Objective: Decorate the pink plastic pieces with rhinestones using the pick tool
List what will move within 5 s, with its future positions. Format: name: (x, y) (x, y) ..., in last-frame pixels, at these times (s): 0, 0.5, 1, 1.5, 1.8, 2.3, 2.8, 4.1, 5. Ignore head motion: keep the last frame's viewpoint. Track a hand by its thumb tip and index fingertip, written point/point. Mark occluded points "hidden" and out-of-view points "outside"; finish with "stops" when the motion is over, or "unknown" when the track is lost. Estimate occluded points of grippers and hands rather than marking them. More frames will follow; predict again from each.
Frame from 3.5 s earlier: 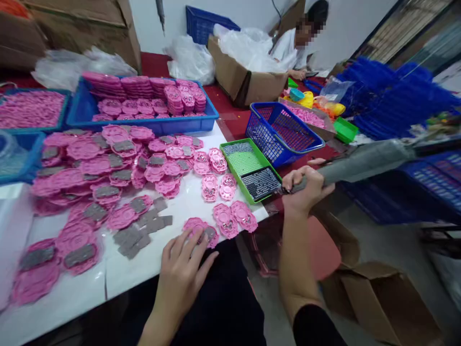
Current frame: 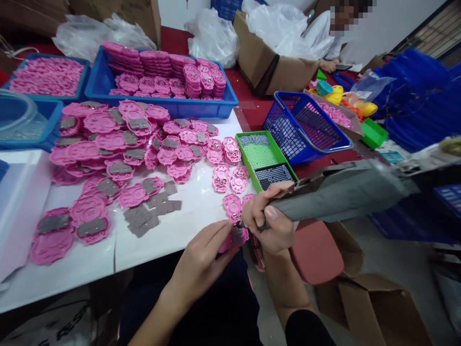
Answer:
grey electric screwdriver: (335, 196) (379, 160) (351, 163) (365, 191) (389, 236) (342, 224) (326, 223) (398, 263) (352, 235)
pink plastic piece with grey plate: (233, 237) (209, 231) (207, 230) (211, 229) (213, 233) (221, 234) (222, 234) (230, 243) (177, 230)
left hand: (235, 245)/(237, 223) (210, 240)/(215, 222) (211, 236)/(215, 218) (211, 239)/(216, 223) (220, 235)/(225, 221) (224, 236)/(231, 220) (228, 237)/(234, 222) (239, 254)/(242, 243) (176, 248)/(184, 240)
right hand: (263, 205)/(268, 198) (314, 162)/(320, 160) (300, 165)/(304, 161) unknown

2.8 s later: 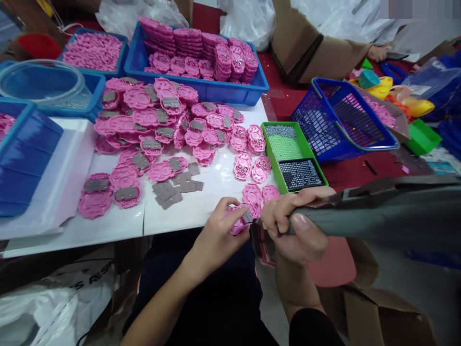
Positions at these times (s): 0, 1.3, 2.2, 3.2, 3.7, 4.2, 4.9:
grey electric screwdriver: (385, 213) outside (402, 236) outside outside outside outside
pink plastic piece with grey plate: (240, 219) (248, 228) (197, 209) (124, 120) stops
pink plastic piece: (252, 199) (252, 199) (252, 199) (252, 199) (252, 199) (235, 201) (234, 201)
left hand: (246, 223)/(254, 208) (258, 240)/(262, 230) (196, 225)/(205, 218) (191, 156)/(187, 134) (255, 214)/(263, 195) (237, 214)/(243, 200) (198, 188)/(203, 183)
right hand: (295, 214)/(304, 209) (348, 236)/(351, 224) (366, 227)/(372, 207) (383, 224)/(380, 207) (388, 231)/(383, 215) (396, 218)/(395, 206) (385, 209)/(384, 198)

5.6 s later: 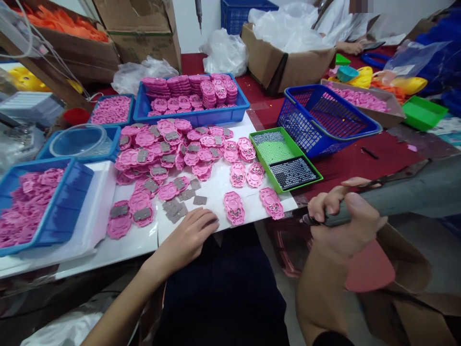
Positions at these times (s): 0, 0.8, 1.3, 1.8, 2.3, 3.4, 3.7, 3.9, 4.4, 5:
grey electric screwdriver: (407, 195) (393, 195) (393, 193) (392, 193) (399, 193) (422, 199) (446, 194) (438, 174) (383, 141) (373, 142)
small grey plate: (215, 223) (219, 226) (237, 214) stops
small grey plate: hidden hidden hidden hidden hidden (194, 227) (196, 234) (247, 234) (270, 209) (268, 210)
left hand: (199, 231)/(221, 227) (220, 231)/(219, 224) (236, 217)/(234, 215) (225, 210)/(225, 203) (196, 202)/(209, 192) (198, 237)/(207, 227) (201, 242)/(213, 236) (247, 239)/(258, 231) (280, 213)/(281, 211) (273, 214)/(278, 208)
right hand: (344, 195)/(347, 185) (335, 196)/(337, 185) (333, 195)/(333, 186) (333, 196)/(335, 187) (336, 194)/(337, 187) (351, 197)/(347, 190) (360, 195)/(357, 189) (359, 174)/(357, 172) (319, 151)/(324, 148) (314, 153)/(318, 153)

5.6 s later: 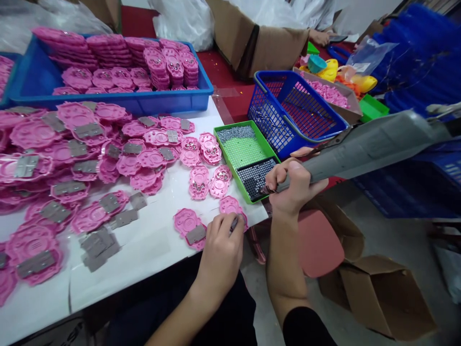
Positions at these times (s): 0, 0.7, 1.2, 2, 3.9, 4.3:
grey electric screwdriver: (360, 151) (368, 160) (386, 227) (367, 221) (326, 213) (332, 204)
left hand: (238, 229)/(246, 219) (238, 229)/(247, 217) (248, 233)/(252, 221) (245, 226)/(244, 215) (238, 223)/(240, 217) (238, 223)/(240, 222)
right hand: (291, 158)/(294, 157) (298, 161)/(296, 173) (340, 227)/(340, 213) (306, 214)/(313, 204) (262, 214)/(268, 200) (254, 209)/(256, 196)

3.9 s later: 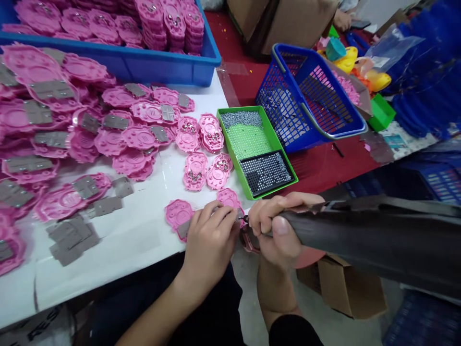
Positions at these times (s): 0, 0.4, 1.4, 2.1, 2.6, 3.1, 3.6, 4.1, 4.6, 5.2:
grey electric screwdriver: (367, 233) (370, 219) (400, 155) (437, 228) (389, 235) (402, 191) (411, 162) (383, 158) outside (367, 200)
left hand: (236, 219)/(239, 213) (236, 219)/(238, 218) (236, 220)/(241, 215) (235, 219)/(235, 209) (233, 221)/(234, 207) (233, 217)/(235, 209) (236, 229)/(237, 226) (238, 227)/(240, 216) stops
right hand: (275, 220)/(287, 205) (263, 211)/(267, 197) (312, 159)/(317, 155) (314, 215)/(324, 204) (271, 218)/(278, 210) unknown

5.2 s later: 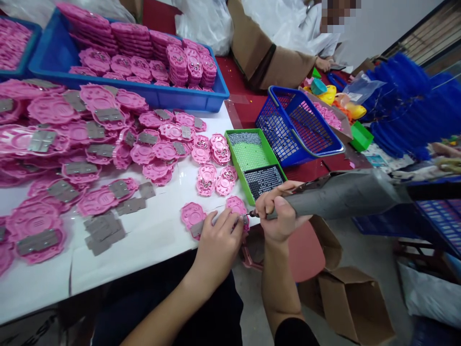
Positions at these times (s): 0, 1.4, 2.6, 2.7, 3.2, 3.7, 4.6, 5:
grey electric screwdriver: (335, 196) (322, 191) (347, 164) (348, 165) (347, 167) (386, 198) (297, 182) (288, 185)
left hand: (243, 227)/(245, 220) (243, 227)/(244, 223) (245, 239)/(250, 225) (246, 240)/(249, 225) (249, 243)/(250, 227) (248, 244)/(250, 228) (252, 246)/(255, 229) (254, 245)/(254, 229)
right hand: (277, 193)/(283, 188) (267, 195)/(274, 187) (297, 167)/(302, 164) (296, 167)/(302, 163) (294, 168)/(298, 169) (303, 189)/(309, 182) (243, 196)/(249, 186) (238, 201)/(243, 191)

